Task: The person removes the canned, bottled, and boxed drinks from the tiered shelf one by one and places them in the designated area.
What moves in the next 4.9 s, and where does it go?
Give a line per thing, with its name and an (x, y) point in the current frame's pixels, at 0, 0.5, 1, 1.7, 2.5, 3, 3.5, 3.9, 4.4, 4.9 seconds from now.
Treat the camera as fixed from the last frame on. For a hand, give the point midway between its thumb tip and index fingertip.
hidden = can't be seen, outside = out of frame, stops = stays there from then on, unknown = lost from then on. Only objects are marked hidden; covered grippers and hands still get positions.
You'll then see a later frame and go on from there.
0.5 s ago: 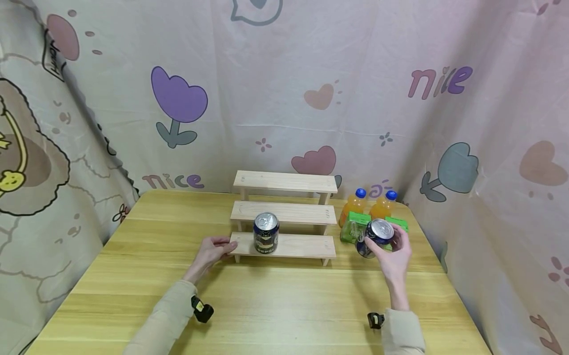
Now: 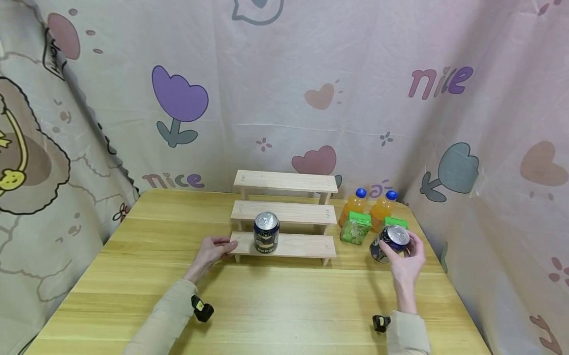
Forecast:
dark blue drink can: (390, 244) (397, 249) stops
right hand: (390, 239) (396, 244) (397, 247) (399, 244) (344, 227) (298, 232) (276, 234) (264, 232) (259, 228) (256, 227)

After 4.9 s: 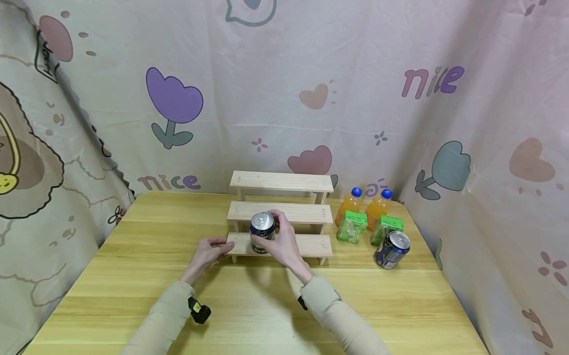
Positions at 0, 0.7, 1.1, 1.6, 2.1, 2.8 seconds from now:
dark blue drink can: (262, 233) (270, 232) (289, 232) (322, 230) (345, 232) (354, 240)
right hand: (253, 227) (260, 226) (282, 225) (318, 224) (342, 226) (352, 234)

